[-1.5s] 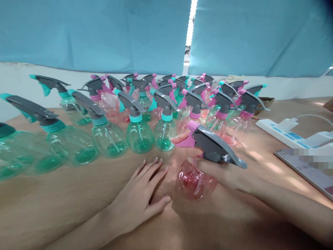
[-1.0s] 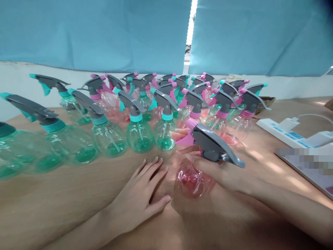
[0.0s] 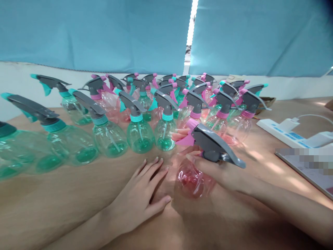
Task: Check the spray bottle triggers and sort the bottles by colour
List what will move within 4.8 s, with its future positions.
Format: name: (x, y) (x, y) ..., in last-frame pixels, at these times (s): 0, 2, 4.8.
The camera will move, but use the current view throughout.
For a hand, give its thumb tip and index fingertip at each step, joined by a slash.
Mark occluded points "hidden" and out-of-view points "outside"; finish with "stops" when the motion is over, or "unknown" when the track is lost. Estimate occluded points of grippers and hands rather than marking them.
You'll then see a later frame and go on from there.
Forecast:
left hand: (169, 198)/(170, 170) (169, 197)/(169, 169) (251, 177)/(244, 156)
right hand: (192, 162)/(185, 155) (198, 159)/(206, 162) unknown

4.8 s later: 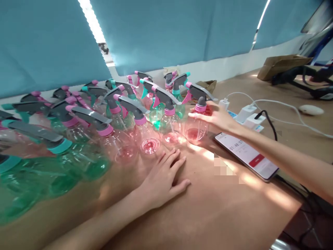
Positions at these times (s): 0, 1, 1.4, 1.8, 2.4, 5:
left hand: (189, 183)/(185, 159) (190, 184)/(186, 160) (144, 223)/(148, 191) outside unknown

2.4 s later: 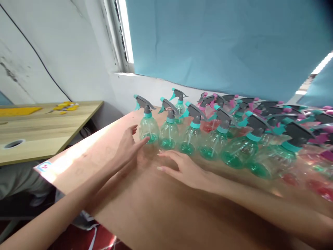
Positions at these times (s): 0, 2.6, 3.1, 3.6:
left hand: (148, 136)/(137, 125) outside/(322, 194) (293, 234)/(291, 197) (293, 226)/(293, 200)

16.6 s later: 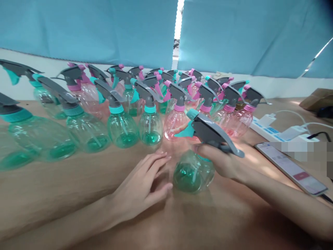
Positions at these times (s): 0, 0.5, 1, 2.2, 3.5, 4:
green spray bottle: (195, 168) (192, 180) (141, 225) outside outside outside
green spray bottle: (9, 149) (9, 149) (9, 149) (17, 155) (13, 170) (59, 201)
left hand: (168, 182)/(172, 161) (193, 207)/(187, 158) outside/(137, 201) outside outside outside

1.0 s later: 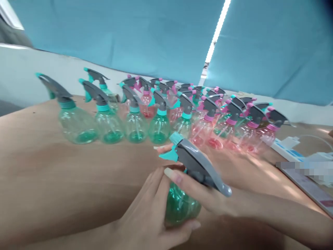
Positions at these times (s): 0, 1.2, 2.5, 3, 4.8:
green spray bottle: (183, 196) (28, 143) (49, 125) stops
green spray bottle: (77, 124) (84, 132) (81, 142) (110, 171) (199, 178)
left hand: (193, 220)/(187, 174) (23, 143)/(13, 129) (35, 133)/(15, 117) (88, 203)/(83, 158) (200, 198)/(196, 154)

